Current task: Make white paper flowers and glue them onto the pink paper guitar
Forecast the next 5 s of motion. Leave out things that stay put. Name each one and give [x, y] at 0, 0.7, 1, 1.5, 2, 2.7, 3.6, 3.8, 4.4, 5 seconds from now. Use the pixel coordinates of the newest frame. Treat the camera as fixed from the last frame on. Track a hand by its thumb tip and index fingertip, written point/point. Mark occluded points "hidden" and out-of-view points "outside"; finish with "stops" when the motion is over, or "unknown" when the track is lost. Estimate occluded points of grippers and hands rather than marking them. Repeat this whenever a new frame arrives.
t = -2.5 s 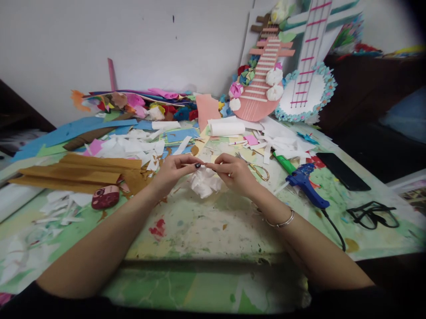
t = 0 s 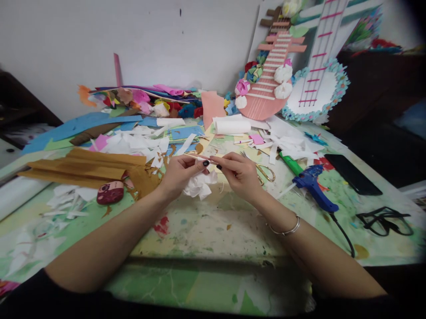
white paper flower: [200, 183] [201, 182] [203, 183] [208, 186] [210, 186] [210, 182] [211, 179] [211, 179] [212, 167] [213, 168]
left hand: [212, 163]/[210, 163] [212, 160]/[209, 169] [211, 163]/[210, 169] [216, 173]/[217, 168] [215, 169]/[217, 165] [212, 171]/[209, 169] [213, 168]/[211, 166] [212, 168]/[212, 166] [214, 169]/[207, 159] [214, 172]/[209, 162]
right hand: [224, 164]/[209, 159] [224, 166]/[209, 162] [223, 165]/[211, 163] [220, 166]/[210, 164] [220, 167]/[212, 164] [218, 168]/[213, 170] [218, 166]/[217, 170] [219, 167]/[216, 170] [218, 167]/[212, 169] [218, 168]/[212, 169]

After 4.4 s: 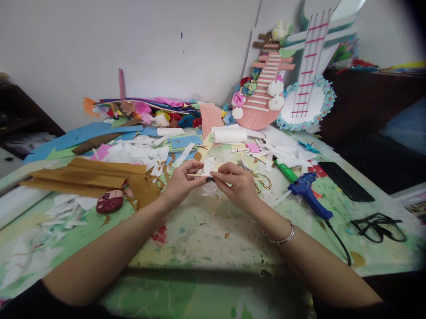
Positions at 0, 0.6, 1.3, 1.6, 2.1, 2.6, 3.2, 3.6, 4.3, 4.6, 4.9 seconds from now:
white paper flower: [210, 175] [211, 176] [212, 174] [213, 175] [209, 175] [210, 178] [208, 181] [207, 182] stops
left hand: [211, 178]/[205, 168] [212, 180]/[208, 171] [209, 178]/[208, 171] [209, 177]/[211, 174] [205, 174]/[208, 175] [207, 179]/[206, 178] [205, 178]/[203, 180] stops

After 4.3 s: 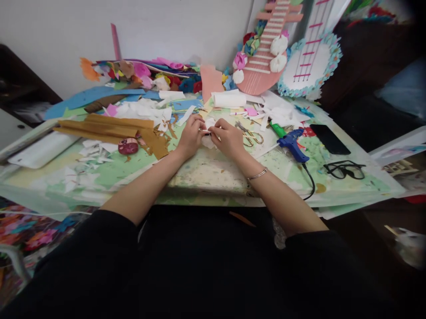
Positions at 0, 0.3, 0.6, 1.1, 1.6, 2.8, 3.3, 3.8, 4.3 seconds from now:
white paper flower: [208, 135] [208, 134] [208, 134] [208, 131] [208, 133] [211, 134] [210, 131] [216, 143] [211, 148]
thin wooden stick: [209, 132] [209, 131] [210, 132] [210, 130] [211, 130] [217, 129] [239, 110] [217, 124] [210, 129]
left hand: [208, 130]/[205, 130] [207, 130]/[205, 131] [205, 129]/[204, 131] [204, 128]/[204, 130] [205, 127]/[204, 130] [213, 136]/[207, 118] [209, 134]/[201, 116] [217, 144]/[214, 120] [211, 126]/[209, 130]
right hand: [212, 131]/[209, 132] [212, 131]/[209, 133] [211, 130]/[211, 135] [210, 129]/[211, 135] [213, 132]/[209, 132] [220, 131]/[211, 126] [247, 119]/[239, 114] [228, 129]/[217, 125] [220, 135]/[204, 132]

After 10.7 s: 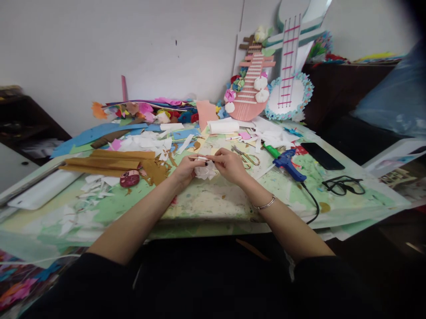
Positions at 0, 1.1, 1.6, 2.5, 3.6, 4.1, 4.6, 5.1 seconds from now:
thin wooden stick: [210, 158] [208, 156] [209, 156] [208, 155] [223, 152] [224, 153] stops
left hand: [209, 165]/[208, 158] [206, 160]/[204, 156] [206, 159]/[202, 156] [207, 156]/[202, 155] [203, 156]/[200, 156] [207, 161]/[204, 159] [210, 164]/[210, 165] [211, 167]/[211, 166]
right hand: [216, 161]/[205, 157] [217, 160]/[205, 154] [216, 160]/[205, 153] [216, 159]/[205, 154] [236, 147]/[236, 157] [238, 142]/[238, 151] stops

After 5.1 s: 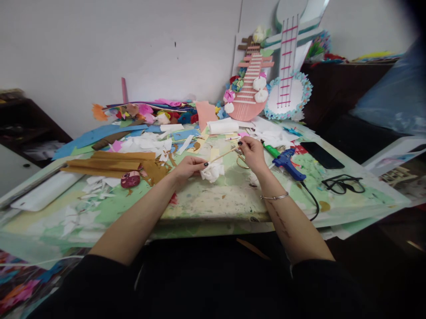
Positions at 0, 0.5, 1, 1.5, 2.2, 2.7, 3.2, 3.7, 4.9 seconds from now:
thin wooden stick: [226, 153] [227, 154] [227, 154] [227, 154] [229, 154] [253, 130] [247, 119] [239, 129] [215, 132]
left hand: [210, 167]/[211, 166] [211, 167]/[212, 167] [212, 169]/[212, 167] [211, 170]/[212, 167] [212, 168]/[213, 167] [210, 167]/[210, 165] [207, 162]/[206, 160] stops
right hand: [240, 143]/[240, 149] [239, 141]/[241, 143] [240, 143]/[240, 142] [240, 143]/[240, 142] [243, 143]/[242, 143] [263, 132]/[262, 135] [248, 143]/[251, 139] [236, 158]/[236, 151] [215, 157]/[216, 157]

